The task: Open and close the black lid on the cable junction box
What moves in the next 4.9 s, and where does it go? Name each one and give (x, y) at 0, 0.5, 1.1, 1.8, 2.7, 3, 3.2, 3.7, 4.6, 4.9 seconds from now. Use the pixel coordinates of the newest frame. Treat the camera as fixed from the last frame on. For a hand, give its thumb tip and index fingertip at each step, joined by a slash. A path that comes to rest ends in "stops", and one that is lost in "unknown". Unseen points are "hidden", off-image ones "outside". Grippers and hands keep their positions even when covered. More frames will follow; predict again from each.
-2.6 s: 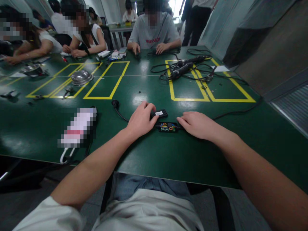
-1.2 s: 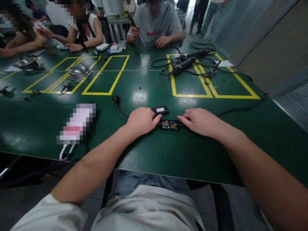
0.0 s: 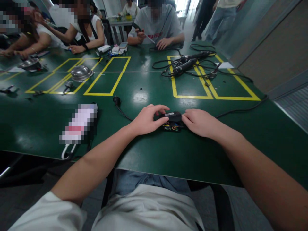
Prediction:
black lid with white label: (170, 116) (161, 112) (161, 112) (166, 110) (172, 125) (171, 125) (170, 125) (169, 123) (161, 112) (161, 112)
left hand: (164, 119)/(167, 113) (159, 117)/(152, 123) (162, 117)/(153, 124) (163, 115)/(165, 106) (168, 131)/(173, 122) (168, 131)/(173, 122) (168, 131)/(172, 121) (167, 128)/(170, 119) (161, 112)/(152, 123) (161, 118)/(153, 124)
right hand: (177, 115)/(182, 125) (174, 118)/(182, 127) (174, 117)/(182, 127) (179, 113)/(180, 119) (176, 116)/(180, 125) (173, 117)/(180, 126) (172, 119)/(182, 127) (171, 117)/(179, 125) (174, 115)/(186, 126) (174, 119)/(184, 129)

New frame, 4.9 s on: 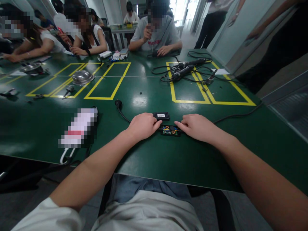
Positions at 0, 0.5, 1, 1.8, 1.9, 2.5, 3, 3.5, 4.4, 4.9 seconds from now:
black lid with white label: (161, 116) (168, 116) (171, 129) (163, 118) (163, 118) (164, 118) (172, 119) (173, 130) (164, 117) (162, 117)
left hand: (161, 122)/(153, 128) (164, 121)/(167, 112) (169, 134)/(172, 126) (162, 123)/(155, 128) (163, 122)/(156, 127) (165, 124)/(160, 123) (169, 127)/(173, 114) (170, 138)/(175, 128) (162, 122)/(162, 117) (163, 124)/(155, 130)
right hand: (173, 123)/(184, 133) (177, 114)/(182, 125) (175, 117)/(182, 127) (175, 121)/(185, 132) (176, 121)/(185, 131) (175, 124)/(186, 132) (181, 117)/(181, 123) (177, 118)/(181, 126) (178, 118)/(183, 128) (176, 123)/(188, 132)

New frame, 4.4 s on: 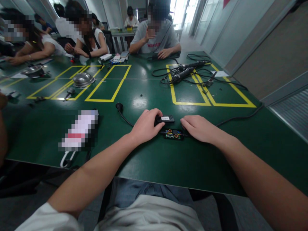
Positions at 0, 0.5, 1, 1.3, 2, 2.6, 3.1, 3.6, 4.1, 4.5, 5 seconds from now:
black lid with white label: (165, 119) (162, 119) (162, 119) (162, 119) (170, 119) (174, 131) (169, 121) (162, 119) (162, 119) (162, 118) (174, 131)
left hand: (163, 124)/(163, 119) (164, 126)/(156, 132) (165, 126)/(157, 130) (165, 125)/(157, 132) (168, 124)/(171, 115) (172, 135)/(176, 127) (166, 124)/(168, 116) (163, 121)/(154, 128) (163, 121)/(154, 129) (160, 123)/(161, 115) (172, 136)/(176, 128)
right hand: (179, 120)/(184, 130) (176, 125)/(189, 134) (177, 124)/(189, 134) (177, 124)/(187, 134) (178, 117)/(181, 127) (177, 119)/(181, 128) (178, 119)/(183, 129) (175, 124)/(185, 134) stops

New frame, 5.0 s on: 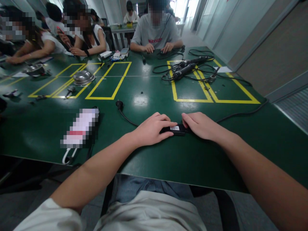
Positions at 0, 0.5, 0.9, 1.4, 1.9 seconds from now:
black lid with white label: (175, 128) (168, 117) stops
left hand: (173, 133)/(177, 126) (165, 121)/(166, 116) (164, 120)/(156, 126) (165, 120)/(155, 129) (164, 121)/(166, 113)
right hand: (179, 114)/(186, 129) (179, 116)/(186, 130) (176, 121)/(186, 131) (176, 121)/(187, 132) (178, 117)/(186, 129)

